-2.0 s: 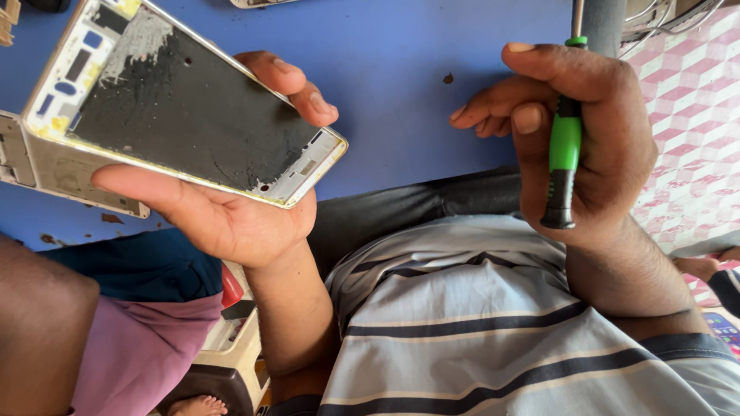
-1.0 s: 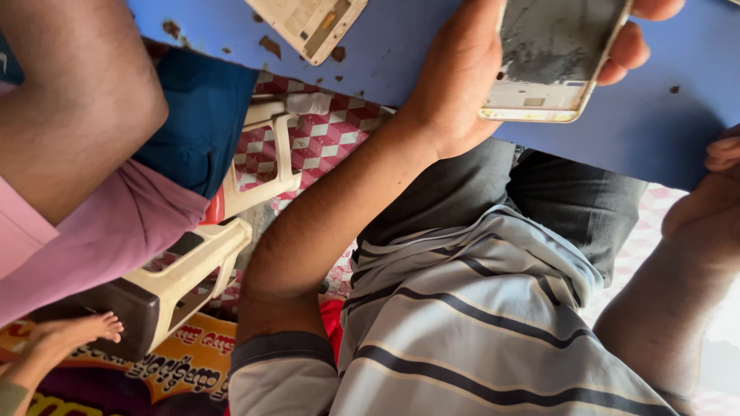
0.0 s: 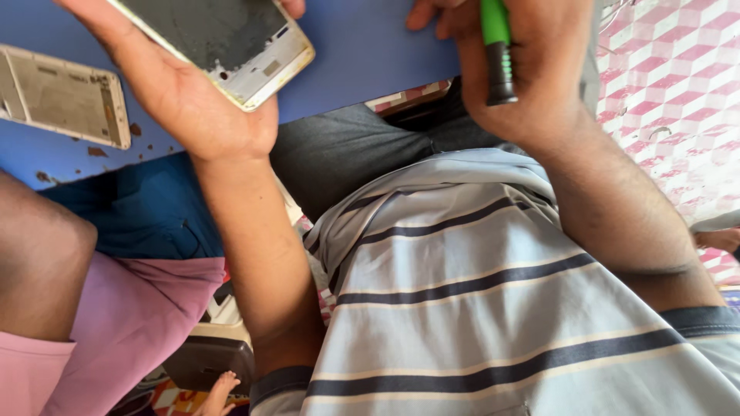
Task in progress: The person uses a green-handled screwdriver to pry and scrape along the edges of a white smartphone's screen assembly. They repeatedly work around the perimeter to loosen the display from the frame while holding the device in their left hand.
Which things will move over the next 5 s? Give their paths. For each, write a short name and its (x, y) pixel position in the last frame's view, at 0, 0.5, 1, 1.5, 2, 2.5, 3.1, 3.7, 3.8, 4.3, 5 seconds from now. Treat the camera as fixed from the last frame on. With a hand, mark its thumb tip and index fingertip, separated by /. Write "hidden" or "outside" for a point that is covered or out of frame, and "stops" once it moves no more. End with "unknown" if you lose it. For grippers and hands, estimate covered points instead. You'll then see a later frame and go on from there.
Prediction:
white smartphone frame with black panel: (214, 29) (209, 34) (205, 37) outside outside outside outside outside outside outside outside
green and black screwdriver: (495, 25) (506, 61) (484, 29) outside outside outside outside outside outside (524, 12) outside
right hand: (487, 15)/(462, 29) (483, 38)/(481, 54) (452, 12)/(443, 17) outside outside outside outside outside outside outside outside

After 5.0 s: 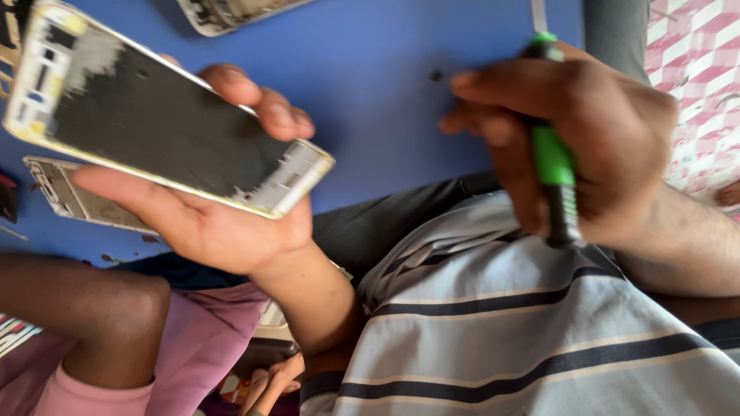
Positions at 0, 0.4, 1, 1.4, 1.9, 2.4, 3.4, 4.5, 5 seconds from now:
white smartphone frame with black panel: (164, 121) (162, 119) (177, 116) (216, 92) (214, 95) (180, 103) (201, 95) (207, 83) (196, 86)
green and black screwdriver: (550, 133) (604, 127) (644, 104) (546, 244) (435, 158) (428, 202) (412, 185) (427, 155) (431, 159)
left hand: (90, 190)/(180, 105) (86, 201)/(209, 101) (101, 184)/(221, 95) (128, 141)/(251, 65) (125, 143)/(262, 68) (107, 175)/(194, 78) (126, 160)/(214, 37) (120, 145)/(233, 32) (116, 137)/(227, 31)
right hand: (497, 87)/(493, 79) (515, 96)/(507, 74) (541, 121)/(586, 25) (541, 325)/(433, 184) (411, 190)/(376, 111) (422, 261)/(361, 146) (364, 197)/(344, 164) (367, 146)/(345, 132) (367, 144)/(341, 130)

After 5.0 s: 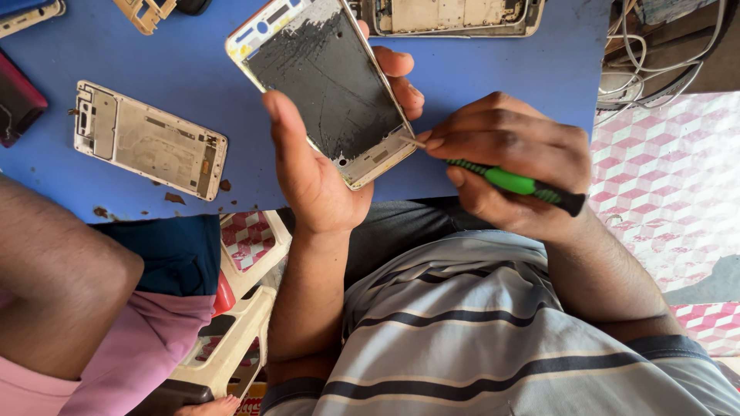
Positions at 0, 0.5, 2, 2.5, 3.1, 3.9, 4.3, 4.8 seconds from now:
white smartphone frame with black panel: (325, 86) (324, 87) (274, 100) (284, 98) (289, 100) (324, 65) stops
green and black screwdriver: (495, 174) (489, 176) (454, 204) (441, 208) (481, 187) (481, 180) (492, 174) (491, 172)
left hand: (255, 101)/(355, 59) (257, 96)/(352, 55) (223, 115)/(294, 69) (230, 106)/(314, 70) (242, 112)/(340, 94) (332, 95)/(365, 45) (330, 105)/(380, 55) (343, 105)/(383, 55)
right hand: (444, 158)/(438, 142) (442, 158)/(437, 142) (412, 203)/(394, 144) (401, 179)/(389, 146) (443, 166)/(425, 156) (442, 169)/(442, 145) (455, 159)/(455, 133) (454, 155)/(451, 136)

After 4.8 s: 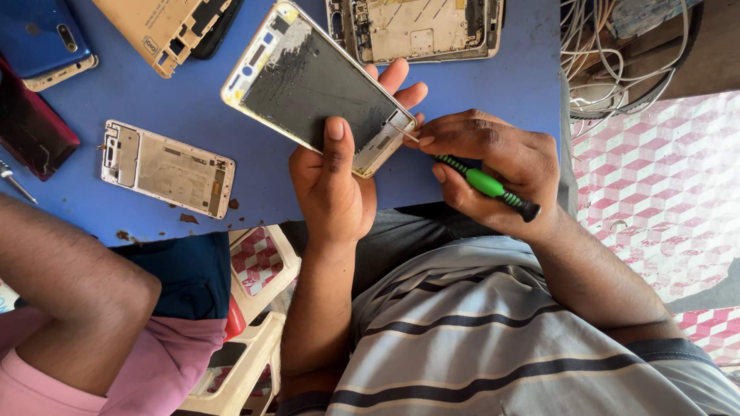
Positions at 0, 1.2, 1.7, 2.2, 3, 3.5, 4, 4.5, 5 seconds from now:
white smartphone frame with black panel: (317, 92) (321, 99) (319, 94) (327, 100) (337, 95) (333, 90) (327, 96) (323, 97) (322, 99)
green and black screwdriver: (471, 174) (466, 172) (473, 172) (478, 176) (466, 196) (463, 186) (454, 185) stops
left hand: (333, 123)/(368, 80) (339, 123)/(374, 100) (337, 118)/(373, 95) (346, 123)/(381, 100) (341, 123)/(386, 84) (344, 116)/(382, 79) (340, 115)/(369, 72) (336, 114)/(361, 70) (333, 117)/(361, 71)
right hand: (437, 162)/(432, 145) (431, 158)/(415, 145) (434, 161)/(421, 149) (440, 165)/(429, 154) (424, 179)/(412, 173) (426, 173)/(411, 161) (424, 172)/(404, 157) (416, 174)/(394, 155) (413, 177)/(396, 157)

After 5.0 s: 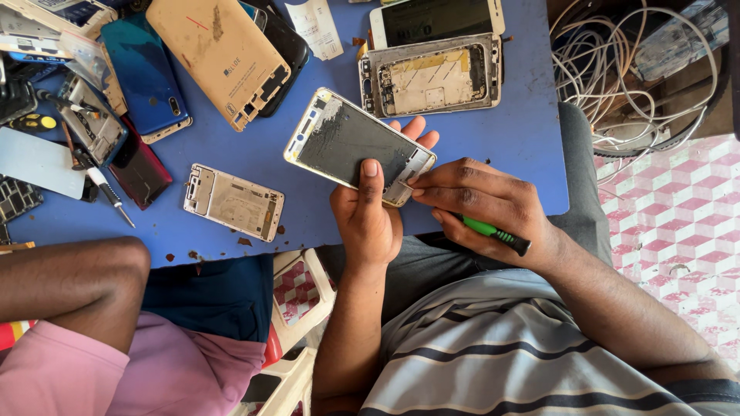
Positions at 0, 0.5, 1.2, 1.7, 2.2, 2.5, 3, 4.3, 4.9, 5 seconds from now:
white smartphone frame with black panel: (358, 148) (359, 147) (357, 148) (359, 148) (356, 146) (364, 142) (371, 146) (351, 161) (338, 163) (334, 162)
green and black screwdriver: (468, 221) (467, 223) (458, 229) (456, 234) (455, 232) (486, 211) (521, 194) (595, 163) (577, 177) (581, 194)
left hand: (367, 162)/(391, 124) (366, 161)/(394, 124) (368, 160)/(390, 126) (371, 161)/(390, 126) (372, 158)/(389, 126) (371, 156)/(398, 125) (372, 157)/(403, 135) (355, 176)/(376, 150) (343, 178)/(356, 146) (342, 177)/(355, 149)
right hand: (435, 212)/(420, 194) (435, 212)/(417, 193) (431, 216)/(412, 194) (425, 219)/(411, 193) (429, 210)/(412, 186) (454, 199)/(450, 176) (484, 187)/(478, 171) (596, 144)/(566, 158) (559, 164)/(547, 167) (561, 179)/(553, 174)

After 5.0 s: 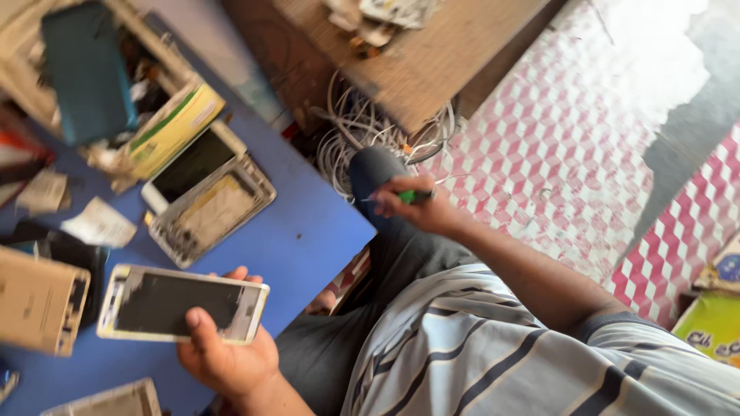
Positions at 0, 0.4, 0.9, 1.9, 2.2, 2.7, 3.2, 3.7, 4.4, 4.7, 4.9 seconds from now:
white smartphone frame with black panel: (183, 305) (184, 283) (187, 288) (221, 298) (234, 281) (241, 277) (240, 277) (241, 275) (250, 264) stops
green and black screwdriver: (402, 198) (388, 272) (256, 270) (292, 269) (296, 251) (298, 243) (298, 243) (298, 243) (301, 233) stops
left hand: (193, 314)/(203, 281) (163, 271)/(189, 228) (183, 264)/(202, 226) (233, 296)/(220, 280) (250, 281)/(245, 269) (249, 274)/(260, 267) (251, 274)/(258, 263) (252, 271)/(258, 260) (257, 261)/(267, 252) stops
right hand: (381, 197)/(376, 197) (361, 267)/(342, 253) (244, 292)/(207, 268) (288, 278)/(235, 259) (269, 263)/(242, 251) (275, 256)/(251, 241) (273, 255)/(251, 242) (275, 255)/(252, 242) (279, 247)/(264, 233) stops

